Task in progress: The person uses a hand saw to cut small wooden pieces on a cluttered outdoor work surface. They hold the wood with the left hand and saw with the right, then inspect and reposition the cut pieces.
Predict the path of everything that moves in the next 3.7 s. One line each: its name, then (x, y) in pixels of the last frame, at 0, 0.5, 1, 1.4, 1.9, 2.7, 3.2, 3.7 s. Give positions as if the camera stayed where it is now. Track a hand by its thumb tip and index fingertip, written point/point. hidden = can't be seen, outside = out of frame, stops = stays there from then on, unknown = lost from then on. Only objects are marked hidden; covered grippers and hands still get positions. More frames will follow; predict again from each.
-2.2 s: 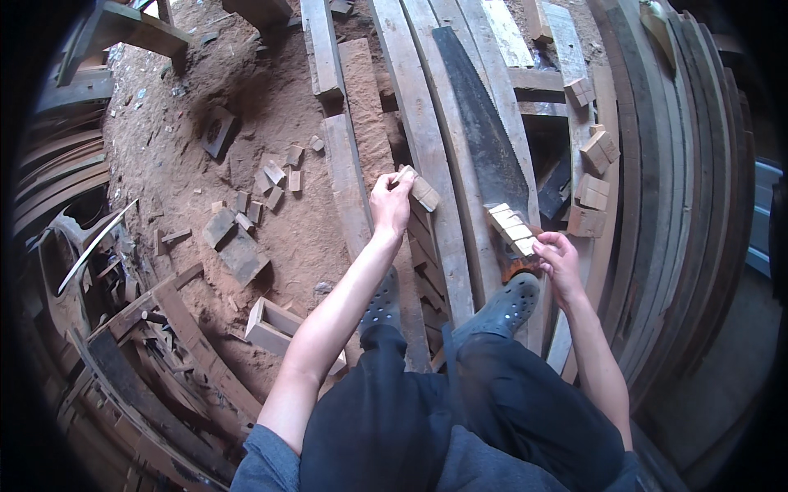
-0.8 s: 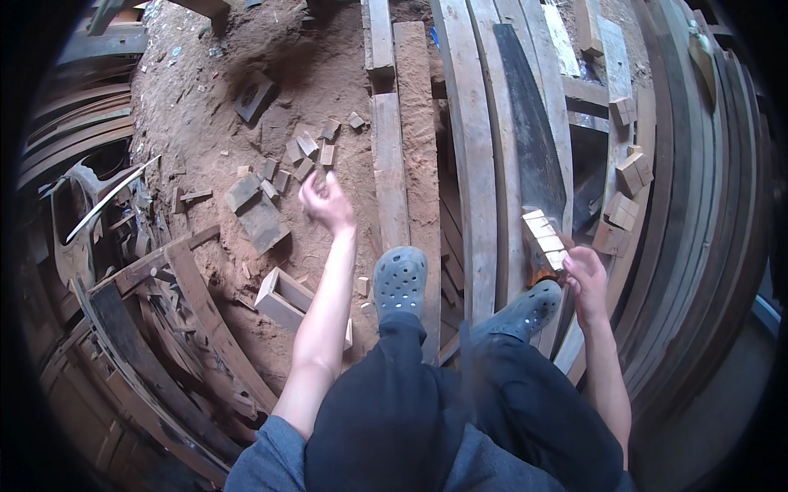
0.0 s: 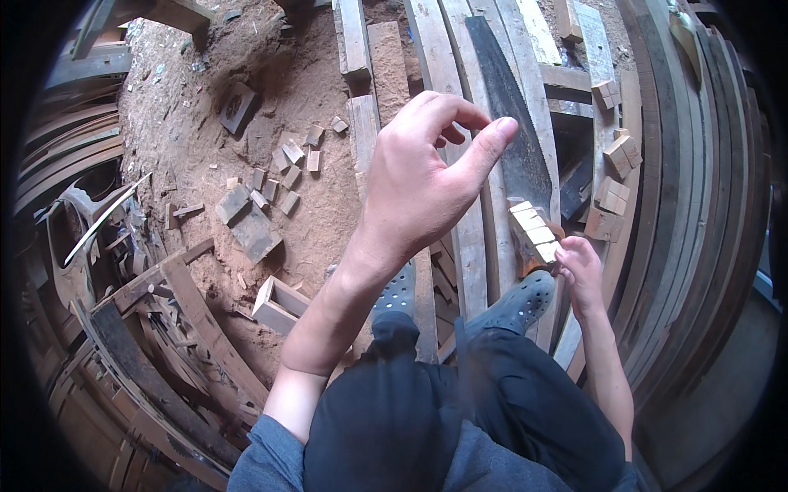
pale wood strip with saw notches: (536, 232) (523, 241) (476, 210) (472, 214) (431, 167) (404, 172) stops
left hand: (509, 132)/(485, 125) (384, 120)/(401, 120) (447, 227)/(460, 176) (434, 215)/(450, 182) (406, 184)/(407, 160) (382, 192)/(385, 165) stops
right hand: (559, 251)/(563, 241) (542, 260)/(552, 244) (512, 224)/(516, 196) (505, 222)/(509, 197) (507, 215)/(511, 202) (590, 278)/(594, 261) outside/(669, 452) outside/(671, 461)

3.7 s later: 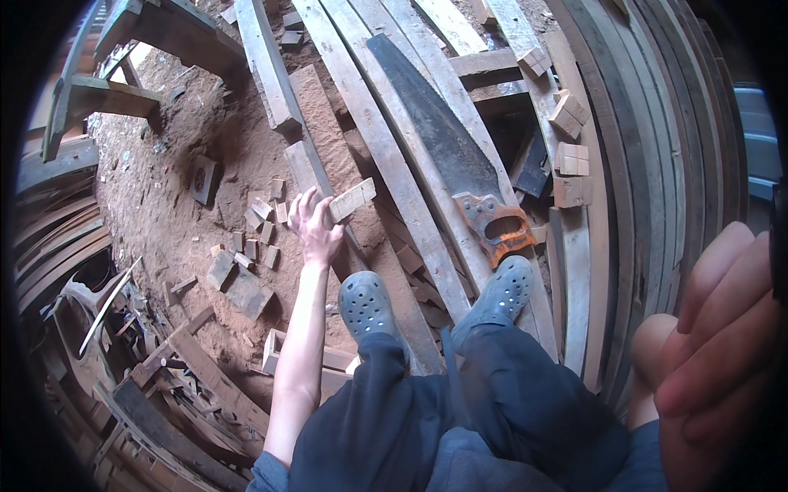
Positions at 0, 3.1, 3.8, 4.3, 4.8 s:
pale wood strip with saw notches: (350, 200) (363, 199) (409, 190) (416, 196) (445, 233)
left hand: (341, 224)/(331, 201) (358, 220)/(345, 198) (403, 209)/(392, 188) (413, 217)/(399, 201) (447, 249)/(426, 236)

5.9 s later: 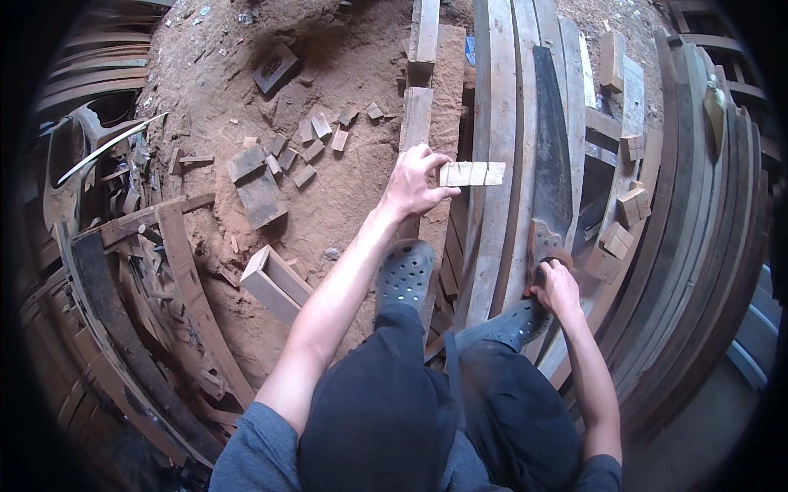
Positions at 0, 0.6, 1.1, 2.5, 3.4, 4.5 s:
pale wood strip with saw notches: (472, 175) (467, 164) (467, 175) (436, 163) (440, 198) (441, 176)
left hand: (458, 194)/(447, 161) (456, 185)/(443, 155) (450, 191)/(450, 161) (420, 179)/(419, 151) (445, 201)/(435, 176) (430, 188)/(435, 156)

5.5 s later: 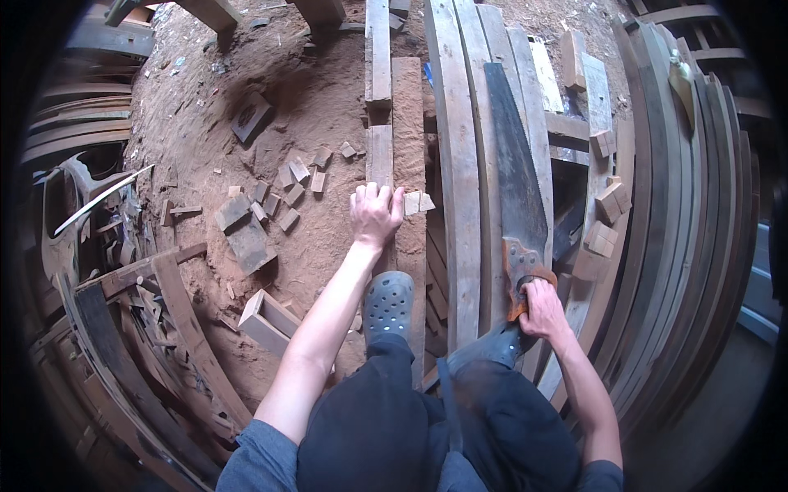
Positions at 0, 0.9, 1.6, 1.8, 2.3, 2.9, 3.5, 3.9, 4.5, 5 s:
hand saw with orange handle: (520, 191) (479, 208) (444, 216) (441, 214) (432, 215) (440, 212) (433, 209) (439, 229) (445, 240) (435, 239)
pale wood strip with saw notches: (411, 203) (419, 198) (421, 196) (413, 197) (413, 194) (414, 201) (414, 198) (416, 197) (417, 191) (409, 187)
left hand: (401, 190)/(389, 197) (395, 179)/(393, 192) (408, 173)/(403, 181) (398, 172)/(391, 184) (404, 165)/(393, 183) (396, 168)/(391, 182) (396, 167)/(391, 183) (399, 165)/(391, 181) (398, 162)/(392, 178) (404, 158)/(387, 171)
right hand: (526, 312)/(526, 290) (460, 357)/(473, 350) (442, 344)/(449, 335) (442, 344)/(447, 337) (435, 348)/(440, 341) (440, 341)/(444, 335) (434, 340)/(438, 334) (439, 364)/(444, 358) (448, 377)/(453, 372) (437, 373)/(441, 368)

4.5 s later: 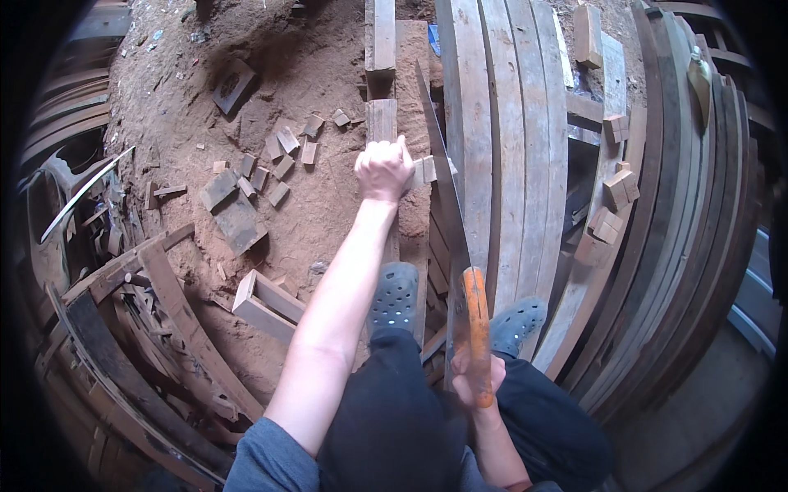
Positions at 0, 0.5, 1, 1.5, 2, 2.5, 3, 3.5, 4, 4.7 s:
hand saw with orange handle: (454, 230) (444, 230) (440, 227) (441, 221) (447, 224) (459, 243) (456, 240) (448, 215) (456, 249) (453, 242)
right hand: (456, 375)/(462, 371) (445, 372)/(450, 367) (442, 370)/(447, 365) (443, 367)/(448, 362) (444, 378)/(452, 373) (455, 390)/(464, 386) (450, 381)/(459, 380) (445, 381)/(453, 378) (446, 389)/(455, 387) (454, 385)/(463, 380)

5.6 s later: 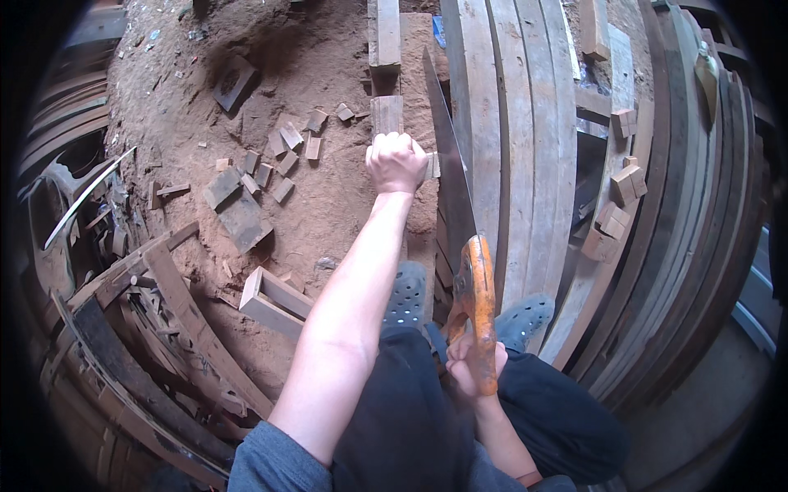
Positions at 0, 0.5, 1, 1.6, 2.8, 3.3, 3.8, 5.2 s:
hand saw with orange handle: (459, 209) (465, 209) (589, 234) (575, 234) (576, 231) (568, 231) (534, 180) (521, 174)
pale wood strip with saw notches: (432, 166) (433, 165) (443, 163) (482, 177) (510, 183) (513, 182) (501, 165) (500, 166)
left hand: (409, 141)/(406, 150) (409, 138)/(406, 149) (431, 138)/(419, 151) (476, 145)/(454, 159) (504, 163)/(485, 159) (502, 149)/(492, 163) (492, 130)/(482, 145) (489, 121)/(481, 141)
right hand: (453, 363)/(459, 360) (463, 365)/(471, 359) (554, 388)/(566, 381) (534, 385)/(545, 380) (537, 380)/(545, 373) (542, 376)/(543, 372) (521, 317)/(520, 321) (508, 296)/(506, 298)

